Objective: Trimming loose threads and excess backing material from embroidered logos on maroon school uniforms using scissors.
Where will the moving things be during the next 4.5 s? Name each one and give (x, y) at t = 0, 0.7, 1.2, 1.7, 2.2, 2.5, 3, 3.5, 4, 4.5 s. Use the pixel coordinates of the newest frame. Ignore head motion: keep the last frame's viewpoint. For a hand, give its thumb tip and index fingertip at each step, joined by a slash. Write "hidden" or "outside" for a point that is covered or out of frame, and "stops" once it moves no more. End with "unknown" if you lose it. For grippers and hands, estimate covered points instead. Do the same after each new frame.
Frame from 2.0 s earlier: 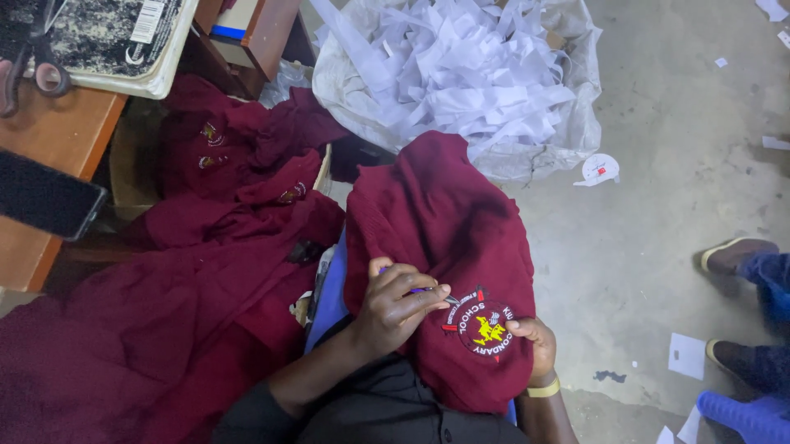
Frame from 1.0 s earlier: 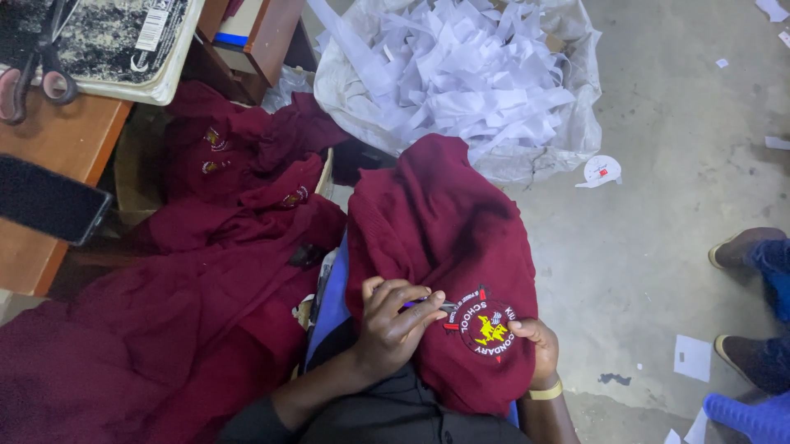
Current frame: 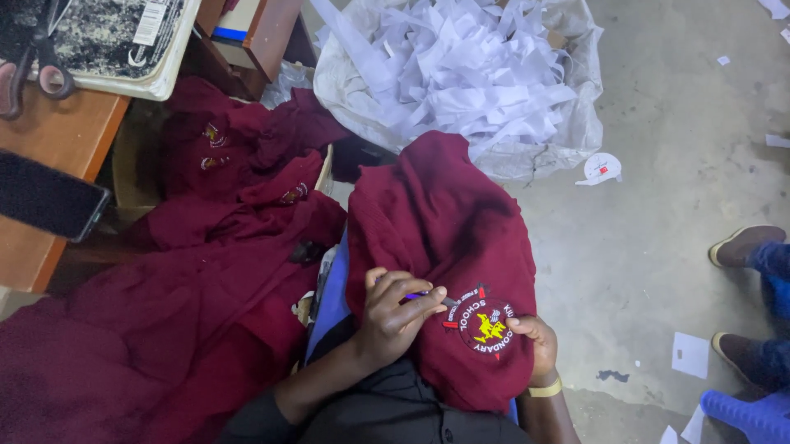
purple thread snips: (427, 298) (429, 304) (430, 310) (437, 307) (432, 306) (433, 306) (443, 316) (437, 313) (432, 266) (382, 273)
maroon school sweater: (446, 265) (448, 267) (447, 267) (446, 267) (446, 268) (447, 271) (456, 265) (459, 267) (410, 257) (395, 238)
left hand: (444, 303)/(444, 292) (450, 314)/(447, 295) (453, 317)/(454, 304) (452, 310)/(452, 304) (449, 311)/(450, 302) (452, 316)/(449, 297) (462, 328)/(462, 306) (458, 331)/(460, 312) (455, 284)/(448, 249) (300, 181)/(305, 163)
right hand: (511, 322)/(490, 305) (506, 324)/(489, 302) (505, 323)/(492, 306) (504, 323)/(492, 311) (504, 335)/(503, 326) (493, 321)/(484, 293) (510, 299)/(490, 283) (518, 289)/(494, 273) (442, 300)/(448, 297) (414, 274)/(425, 229)

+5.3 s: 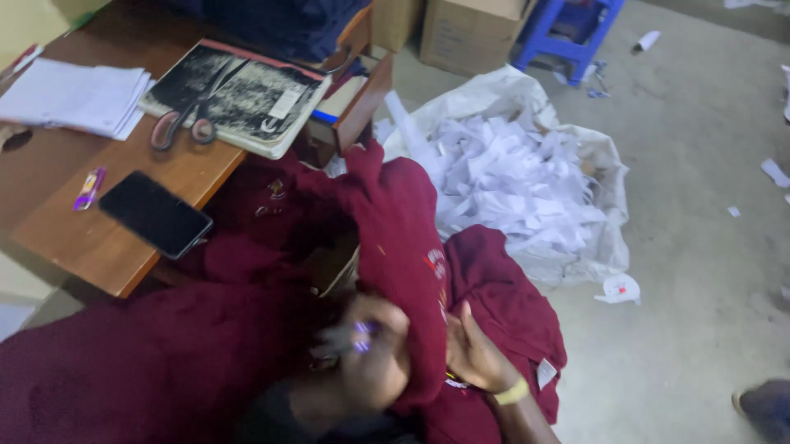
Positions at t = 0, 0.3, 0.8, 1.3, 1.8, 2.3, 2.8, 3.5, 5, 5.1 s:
purple thread snips: (358, 335) (430, 406) (381, 295) (399, 389) (433, 380) (465, 372) (495, 364) (502, 402) stops
maroon school sweater: (401, 271) (458, 300) (435, 312) (446, 292) (461, 336) (467, 338) (460, 331) stops
left hand: (401, 314)/(399, 314) (460, 379)/(473, 369) (403, 299)/(397, 294) (434, 399)/(427, 385) (483, 380)/(480, 342) (478, 358)/(475, 357) (491, 335)/(503, 324) (510, 419)/(523, 375) (504, 408)/(515, 389) (504, 409)/(513, 387)
right hand: (468, 311)/(428, 311) (507, 322)/(490, 314) (473, 331)/(481, 294) (629, 302)/(641, 231) (565, 369)/(552, 364) (545, 429)/(524, 369) (537, 399)/(527, 356) (537, 397)/(525, 365) (530, 398)/(530, 361) (530, 400)/(529, 361)

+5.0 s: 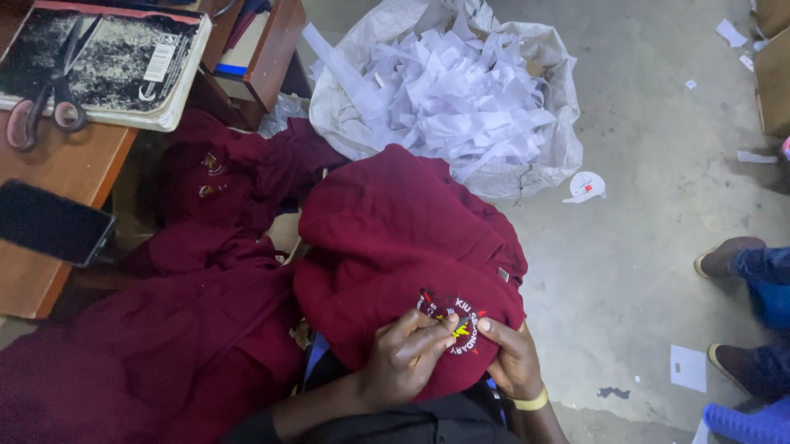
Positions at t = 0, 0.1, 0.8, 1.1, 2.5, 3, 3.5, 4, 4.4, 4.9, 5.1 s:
purple thread snips: (447, 333) (450, 329) (407, 293) (406, 327) (394, 313) (396, 313) (396, 318) (392, 315) (393, 313) (405, 324) (403, 322)
left hand: (449, 336)/(454, 317) (449, 337)/(452, 315) (423, 299)/(417, 269) (417, 332)/(415, 305) (402, 314)/(407, 305) (404, 320)/(405, 303) (400, 325)/(404, 310) (399, 316)/(406, 309) (400, 315)/(405, 309) (410, 332)/(419, 315) (411, 332)/(413, 310)
right hand: (477, 321)/(477, 285) (478, 322)/(475, 285) (443, 360)/(428, 317) (480, 348)/(458, 310) (477, 334)/(455, 306) (479, 328)/(457, 303) (481, 322)/(460, 299) (482, 319)/(460, 299) stops

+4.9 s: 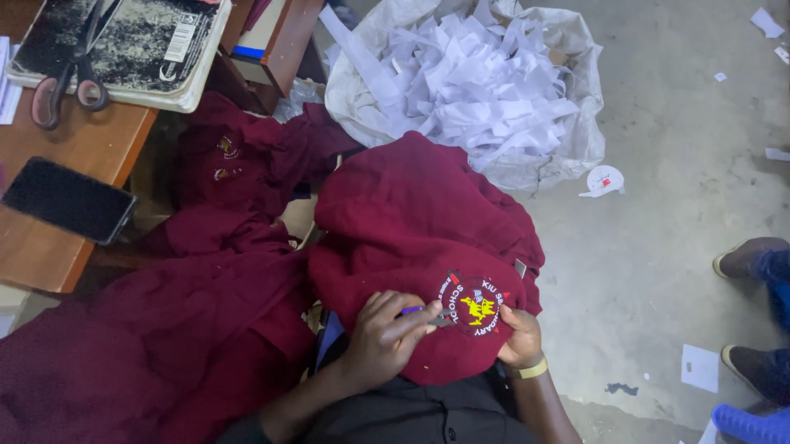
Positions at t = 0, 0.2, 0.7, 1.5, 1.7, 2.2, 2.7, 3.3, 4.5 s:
purple thread snips: (423, 314) (421, 312) (422, 314) (432, 268) (417, 256) (392, 234) (307, 209) (222, 184) (311, 191)
maroon school sweater: (423, 255) (424, 256) (423, 257) (420, 259) (423, 260) (400, 218) (398, 220) (389, 216) hidden
maroon school sweater: (219, 232) (219, 232) (219, 232) (219, 232) (219, 232) (219, 232) (220, 240) (195, 209) (420, 243)
left hand: (428, 323)/(438, 306) (429, 322)/(432, 300) (427, 320)/(435, 302) (439, 277)/(459, 259) (457, 298)/(484, 281) (404, 238)/(418, 237) (250, 225)/(251, 220) (237, 185)/(232, 180) (334, 188)/(333, 184)
right hand: (501, 309)/(481, 288) (502, 310)/(481, 290) (502, 313)/(484, 291) (506, 311)/(499, 291) (553, 287)/(558, 285) (432, 240)/(436, 199) (432, 246)/(437, 210) (420, 236)/(423, 200) (453, 334)/(488, 300)

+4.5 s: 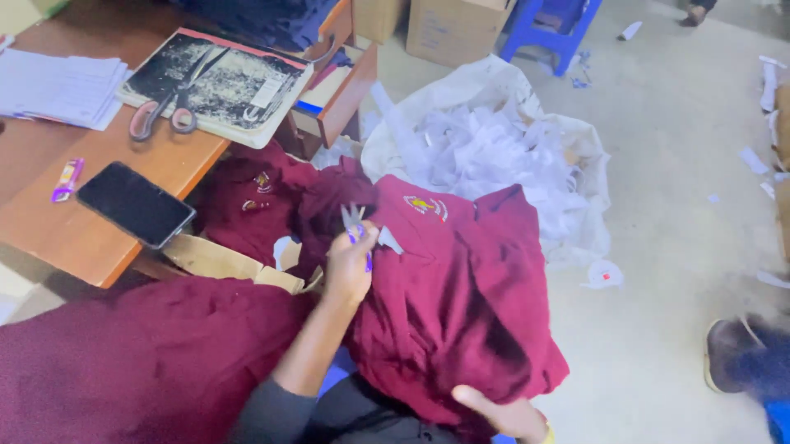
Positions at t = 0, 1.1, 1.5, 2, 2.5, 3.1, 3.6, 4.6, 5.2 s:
purple thread snips: (355, 232) (308, 170) (377, 290) (441, 400) (473, 369) (441, 369) (460, 365) stops
maroon school sweater: (451, 296) (465, 315) (455, 331) (460, 329) (471, 327) (489, 335) (462, 302) stops
left hand: (377, 233)/(376, 230) (330, 152)/(340, 147) (486, 266)/(517, 254) (452, 378)/(478, 384) (482, 381)/(502, 330) (464, 384)/(458, 343) (477, 370)/(471, 343) stops
right hand: (461, 395)/(496, 367) (480, 264)/(489, 258) (516, 371)/(520, 328) (527, 373)/(527, 339) (516, 370)/(519, 334) (579, 377)/(572, 349) (483, 377)/(501, 358) (510, 358)/(503, 338) (511, 361)/(508, 339)

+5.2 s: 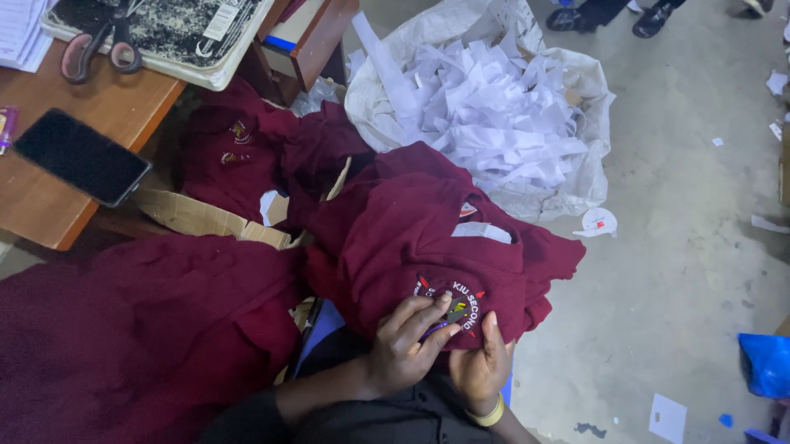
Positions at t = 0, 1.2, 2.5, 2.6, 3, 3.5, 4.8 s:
purple thread snips: (442, 322) (440, 316) (418, 313) (418, 313) (419, 314) (425, 307) (431, 310)
left hand: (457, 324)/(447, 300) (449, 317)/(442, 298) (426, 318)/(427, 296) (427, 319)/(428, 298) stops
right hand: (495, 315)/(493, 292) (489, 320)/(502, 290) (462, 323)/(488, 292) (464, 323)/(488, 294) (467, 320)/(488, 296) (466, 319)/(486, 297) (470, 325)/(488, 305)

